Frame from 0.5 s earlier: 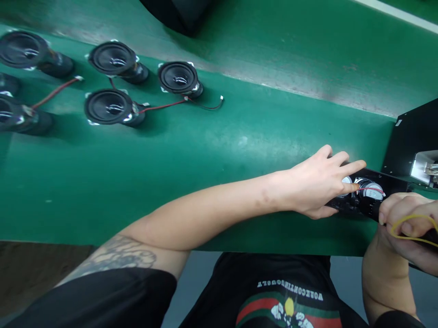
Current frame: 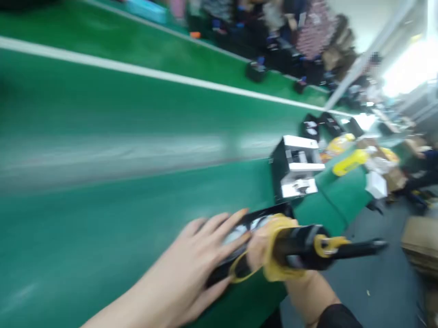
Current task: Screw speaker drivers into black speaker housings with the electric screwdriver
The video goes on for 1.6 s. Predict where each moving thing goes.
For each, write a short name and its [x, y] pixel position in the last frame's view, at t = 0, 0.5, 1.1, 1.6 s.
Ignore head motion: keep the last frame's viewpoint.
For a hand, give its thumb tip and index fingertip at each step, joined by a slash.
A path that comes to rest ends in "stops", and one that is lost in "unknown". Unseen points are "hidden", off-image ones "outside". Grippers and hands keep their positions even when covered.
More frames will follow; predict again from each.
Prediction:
black electric screwdriver with yellow cord: [341, 235] [401, 212] [353, 183] [351, 186]
left hand: [234, 261]/[256, 233] [210, 267]/[239, 241] [208, 270]/[233, 250] [208, 279]/[233, 250]

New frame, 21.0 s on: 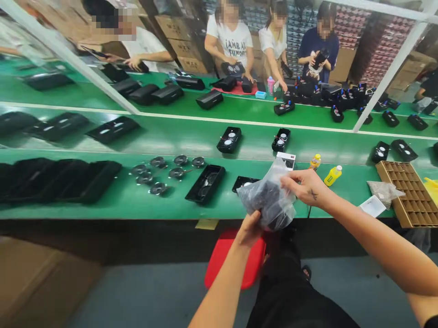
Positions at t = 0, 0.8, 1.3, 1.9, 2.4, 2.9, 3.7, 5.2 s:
clear plastic bag of black screws: [269, 200] [260, 162] [251, 166] stops
left hand: [256, 202]/[264, 200] [255, 166]/[256, 166] [248, 167]/[247, 168] [256, 165]/[250, 166] [258, 164]/[251, 165] [260, 164]/[250, 164] [259, 164]/[249, 166] [256, 166]/[248, 168]
right hand: [278, 177]/[282, 190] [269, 149]/[274, 154] [263, 155]/[266, 158] [265, 157]/[268, 160] [267, 156]/[269, 158] [268, 155]/[268, 158] stops

